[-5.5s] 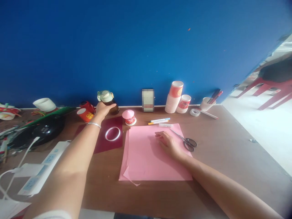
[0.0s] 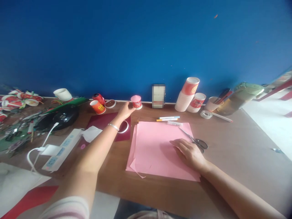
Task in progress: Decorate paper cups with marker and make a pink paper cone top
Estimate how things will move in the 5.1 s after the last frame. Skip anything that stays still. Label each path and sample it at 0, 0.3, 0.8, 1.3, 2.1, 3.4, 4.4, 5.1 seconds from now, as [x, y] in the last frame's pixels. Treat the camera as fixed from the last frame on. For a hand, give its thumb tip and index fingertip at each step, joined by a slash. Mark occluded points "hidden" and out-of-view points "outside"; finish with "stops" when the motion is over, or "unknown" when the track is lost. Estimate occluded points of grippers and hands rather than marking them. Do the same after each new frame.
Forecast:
stack of pink paper sheets: [163, 149] [163, 149] [162, 147] [162, 152] [159, 156] [168, 153] [164, 153] [164, 150]
thin white ring: [122, 127] [122, 127] [122, 127] [122, 127] [122, 127] [122, 127] [122, 127] [142, 135]
left hand: [136, 109]/[132, 103] [146, 136]/[144, 122] [152, 152]/[151, 133] [147, 153]/[149, 133] [135, 154]/[139, 141] [140, 153]/[140, 151] [130, 142]/[133, 137] [140, 144]/[139, 146]
right hand: [176, 147]/[170, 142] [173, 146]/[167, 140] [170, 154]/[168, 138] [160, 177]/[154, 161] [150, 158]/[148, 142] [154, 200]/[148, 175] [155, 177]/[148, 159] [164, 171]/[156, 162]

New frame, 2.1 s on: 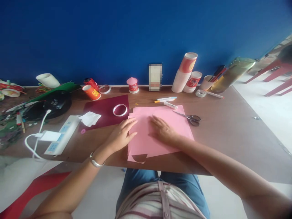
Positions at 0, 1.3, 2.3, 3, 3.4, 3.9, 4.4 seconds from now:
stack of pink paper sheets: [159, 131] [167, 128] [163, 128] [163, 126] stops
thin white ring: [120, 110] [120, 110] [120, 110] [141, 116] [142, 116] [140, 115] [155, 126]
left hand: [136, 132]/[139, 121] [141, 132]/[141, 130] [130, 122]/[133, 118] [140, 123]/[139, 125] [141, 123]/[140, 127] [138, 122]/[138, 124] [152, 134]/[151, 136]
right hand: [151, 135]/[148, 122] [156, 164]/[150, 147] [156, 149]/[149, 135] [164, 142]/[156, 136] [165, 145]/[159, 141] [171, 147]/[164, 144] [174, 158]/[165, 156]

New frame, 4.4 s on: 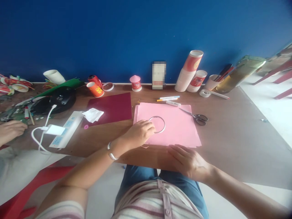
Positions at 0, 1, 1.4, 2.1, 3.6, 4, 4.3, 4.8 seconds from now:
thin white ring: [156, 125] [162, 133] stops
white marker with yellow end: [167, 99] [167, 99] [167, 99] [167, 99] [167, 99] [167, 99] [169, 92] [176, 104]
yellow marker cap: [160, 100] [160, 100] [160, 100] [160, 100] [160, 100] [160, 101] [161, 90] [168, 99]
left hand: [153, 132]/[152, 134] [154, 142]/[165, 122] [153, 142]/[164, 122] [148, 136]/[152, 120] [169, 143]/[166, 130] [169, 143]/[166, 130] [169, 144]/[167, 128] [161, 115]/[162, 108]
right hand: [174, 157]/[165, 154] [168, 144]/[162, 124] [168, 142]/[162, 124] [173, 139]/[166, 121] [175, 95]/[176, 97] [173, 99]/[173, 98] [177, 96]/[176, 95] [182, 111]/[182, 111]

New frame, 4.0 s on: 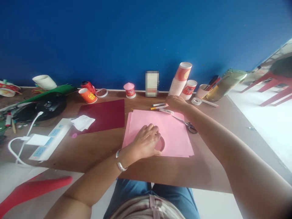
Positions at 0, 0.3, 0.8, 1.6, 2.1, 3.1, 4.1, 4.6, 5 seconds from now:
white marker with yellow end: [160, 107] [161, 100] [167, 113] [181, 116] [174, 119] [173, 121] [171, 121] [146, 125] [140, 131]
yellow marker cap: [153, 108] [154, 98] [160, 108] [148, 116] stops
left hand: [161, 153]/[158, 138] [162, 154]/[160, 137] [152, 124]/[153, 117] [150, 118]/[148, 118] [151, 125]/[153, 118] [155, 153]/[162, 137] [171, 183]/[168, 146] [170, 179]/[168, 145] [168, 175]/[168, 145]
right hand: [166, 106]/[166, 106] [170, 104]/[169, 103] [174, 120]/[174, 119] [178, 114]/[178, 114] [175, 118]/[175, 118] [174, 119]/[173, 119] [173, 119]/[172, 120] [147, 126]/[153, 130] [142, 132]/[144, 135]

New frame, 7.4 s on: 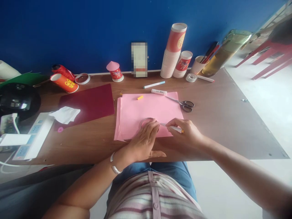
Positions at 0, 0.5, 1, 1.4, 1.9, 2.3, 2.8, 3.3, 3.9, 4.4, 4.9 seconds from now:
white marker with yellow end: [172, 128] [174, 133] [167, 111] [153, 105] [139, 109] [139, 108] [153, 105] [173, 122] [168, 147] [179, 147] [165, 138]
left hand: [166, 156]/[163, 125] [166, 155]/[164, 126] [167, 157]/[164, 125] [167, 159]/[162, 124] [167, 158]/[160, 124] [166, 158]/[160, 124] [166, 159]/[161, 124] [166, 158]/[163, 125] [166, 157]/[162, 126] [166, 162]/[162, 126] [163, 151]/[163, 128]
right hand: [169, 127]/[167, 128] [172, 133]/[170, 133] [162, 112]/[164, 113] [147, 106]/[152, 107] [136, 112]/[140, 112] [136, 113]/[140, 112] [148, 108]/[153, 109] [166, 122]/[169, 125] [165, 144]/[166, 147] [177, 150]/[169, 149] [163, 142]/[156, 139]

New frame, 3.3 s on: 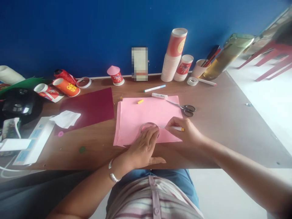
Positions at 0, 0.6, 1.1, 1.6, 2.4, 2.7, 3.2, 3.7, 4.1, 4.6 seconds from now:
white marker with yellow end: [173, 128] [169, 154] [180, 156] [166, 144] [164, 144] [164, 143] [137, 163] [130, 152] [131, 150] [140, 158]
left hand: [167, 165]/[163, 130] [166, 164]/[163, 132] [166, 170]/[163, 132] [164, 158]/[163, 133] [146, 139]/[159, 129] [146, 139]/[158, 129] [143, 140]/[156, 131] [143, 140]/[156, 130] [142, 138]/[154, 133] [144, 141]/[156, 130]
right hand: [167, 128]/[169, 131] [165, 151]/[166, 155] [178, 158]/[170, 158] [163, 148]/[157, 146] [166, 147]/[156, 142] [166, 148]/[155, 144] [136, 168]/[136, 163] [126, 154]/[131, 156] [127, 150]/[133, 152] [141, 156]/[139, 158]

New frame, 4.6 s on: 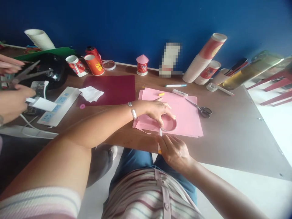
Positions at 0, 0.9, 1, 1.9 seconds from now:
white marker with yellow end: [160, 141] [188, 140] [197, 138] [192, 98]
right hand: [162, 139]/[158, 141] [183, 137]/[179, 137] [191, 135]/[187, 135] [190, 96]/[188, 96]

